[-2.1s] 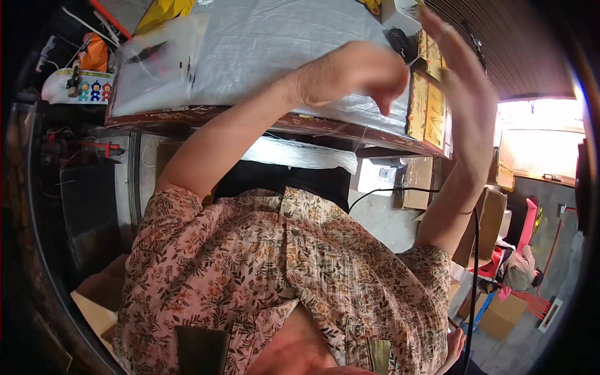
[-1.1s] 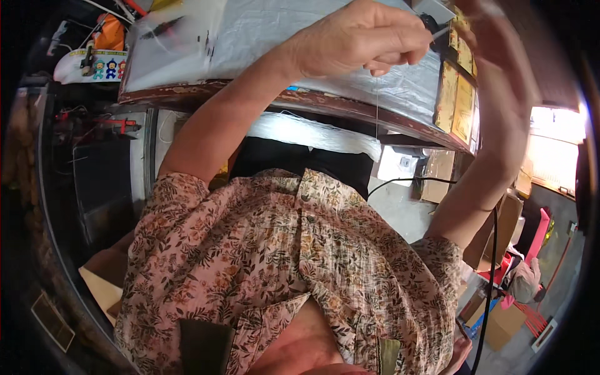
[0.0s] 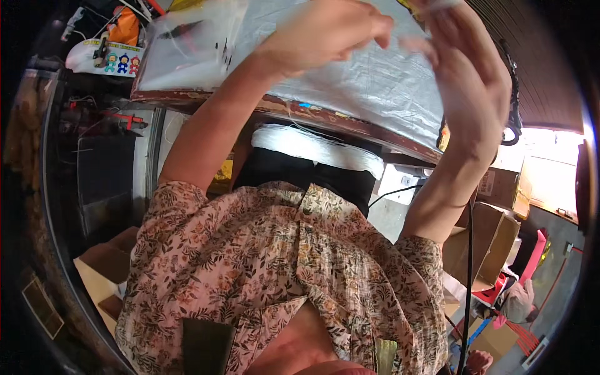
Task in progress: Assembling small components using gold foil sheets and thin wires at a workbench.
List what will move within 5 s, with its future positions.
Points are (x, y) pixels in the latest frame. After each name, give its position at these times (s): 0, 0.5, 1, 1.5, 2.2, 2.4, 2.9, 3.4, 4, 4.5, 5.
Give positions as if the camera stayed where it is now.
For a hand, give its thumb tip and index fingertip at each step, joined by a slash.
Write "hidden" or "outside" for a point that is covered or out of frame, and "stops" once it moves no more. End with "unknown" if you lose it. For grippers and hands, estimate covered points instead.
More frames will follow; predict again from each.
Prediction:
white string coil: (437, 6) (395, 45) (356, 26) (363, 17) (360, 51) (364, 58) (348, 72) (290, 2) hidden hidden hidden
left hand: (377, 17)/(379, 40) (357, 17)/(362, 40) (359, 30)/(351, 46) (356, 36)/(354, 54) (355, 45)/(362, 47) (351, 60)/(359, 56) (340, 81)/(339, 74) outside/(287, 2) outside (294, 133)/(295, 127) (291, 128)/(289, 126)
right hand: (431, 57)/(415, 9) (397, 86)/(368, 50) (361, 41)/(357, 31) (363, 37)/(352, 14) (355, 59)/(343, 57) (359, 64)/(348, 64) (346, 81)/(338, 80) (384, 35)/(386, 18) (441, 119)/(433, 108) (371, 154)/(369, 147) (364, 162)/(365, 152)

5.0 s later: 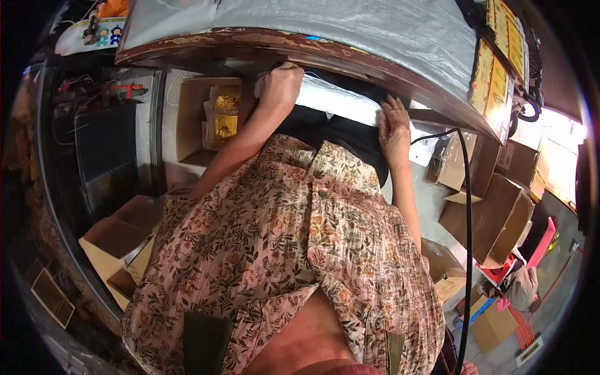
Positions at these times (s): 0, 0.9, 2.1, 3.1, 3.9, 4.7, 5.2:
white string coil: hidden (300, 76) (409, 55) (421, 91) (469, 7) (490, 0) (495, 31)
left hand: (300, 75)/(298, 73) (283, 73)/(285, 69) (406, 48)/(393, 47) (412, 85)/(403, 102) (398, 40)/(390, 66) outside/(354, 28) outside
right hand: (383, 114)/(385, 103) (316, 83)/(317, 78) (409, 65)/(399, 58) (459, 119)/(445, 107) (448, 79)/(446, 23) (424, 75)/(408, 3) (502, 98)/outside

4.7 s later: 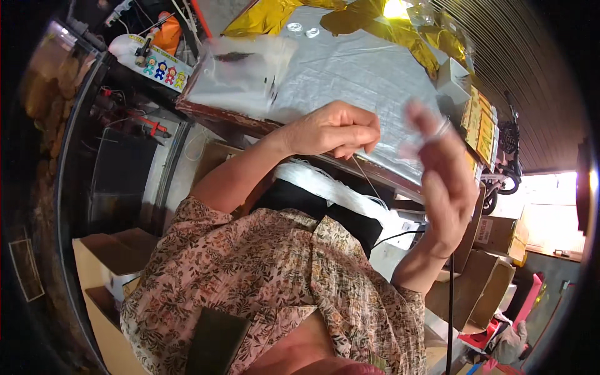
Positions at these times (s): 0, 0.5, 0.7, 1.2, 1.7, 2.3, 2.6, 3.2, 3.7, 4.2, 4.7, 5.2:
white string coil: (439, 130) (430, 155) (387, 186) (409, 157) (428, 136) (445, 117) (452, 108) (461, 109) (469, 109) (431, 140) (426, 115) (402, 119)
left hand: (371, 136)/(362, 153) (389, 112)/(383, 130) (399, 122)/(392, 140) (410, 118)/(400, 134) (424, 116)/(417, 130) (422, 136)/(416, 145) (429, 112)/(433, 125) (416, 118)/(412, 128) (450, 135)/(476, 118) (417, 139)/(426, 131) (410, 135)/(417, 132) (395, 119)/(405, 113)
right hand: (394, 181)/(392, 139) (424, 190)/(422, 130) (414, 209)/(407, 159) (426, 180)/(417, 146) (430, 158)/(426, 125) (444, 162)/(428, 146) (449, 127)/(444, 111) (554, 227)/(552, 215) (478, 121)/(430, 126) (470, 121)/(426, 135) (445, 117)/(421, 115) (412, 118)/(389, 123)

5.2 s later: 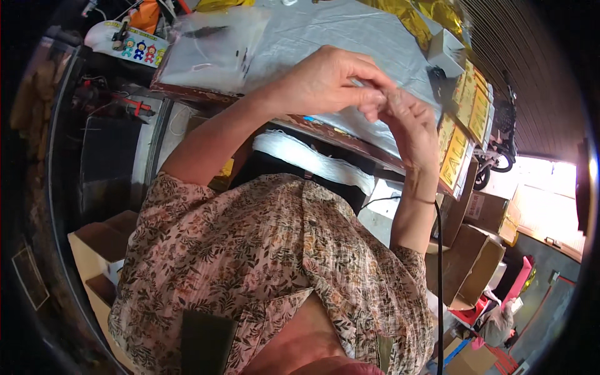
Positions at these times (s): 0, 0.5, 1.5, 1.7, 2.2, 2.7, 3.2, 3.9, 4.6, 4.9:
white string coil: (387, 95) (365, 99) outside stops
black cable: (438, 210) (438, 210) (438, 210) (438, 210) (438, 210) (438, 210) (438, 210) (438, 210) (420, 231) (419, 247)
left hand: (378, 95)/(391, 88) (358, 109)/(358, 101) outside outside (302, 155)/(309, 152) (310, 158)/(310, 155) (311, 151)/(311, 149) (354, 190)/(369, 175) (395, 222)/(392, 220) (396, 229)/(387, 233)
right hand: (399, 94)/(373, 98) (369, 101)/(359, 108) (417, 100)/(415, 91) (418, 124)/(414, 116) (356, 185)/(353, 180) (342, 181)/(342, 168) (341, 169)/(340, 163) (260, 197)/(251, 185) (424, 239)/(430, 249) (417, 260)/(428, 262)

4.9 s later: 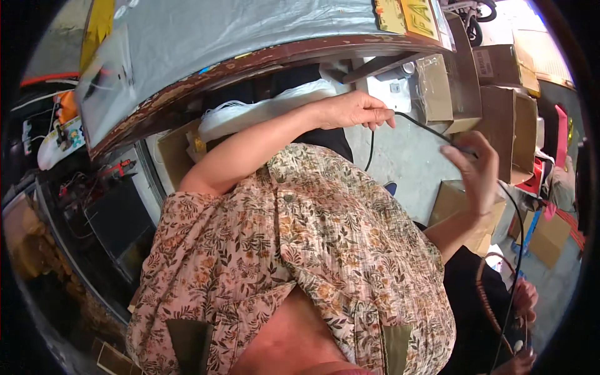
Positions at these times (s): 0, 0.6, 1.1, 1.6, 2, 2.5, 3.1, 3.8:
black cable: (429, 129) (431, 130) (419, 155) (421, 152) (405, 174) (399, 161) (392, 145) (386, 163)
left hand: (396, 118)/(391, 130) (414, 127)/(400, 146) (411, 157)/(413, 151) (405, 153)/(409, 148) (399, 177)/(401, 171) (394, 146)/(388, 114) (380, 151)/(379, 160) (381, 159)/(376, 163)
right hand: (444, 145)/(459, 142) (448, 124)/(451, 144) (468, 133)/(461, 113) (457, 80)/(464, 64) (369, 105)/(373, 104) (392, 119)/(390, 143) (402, 158)/(394, 159) (399, 141)/(388, 145)

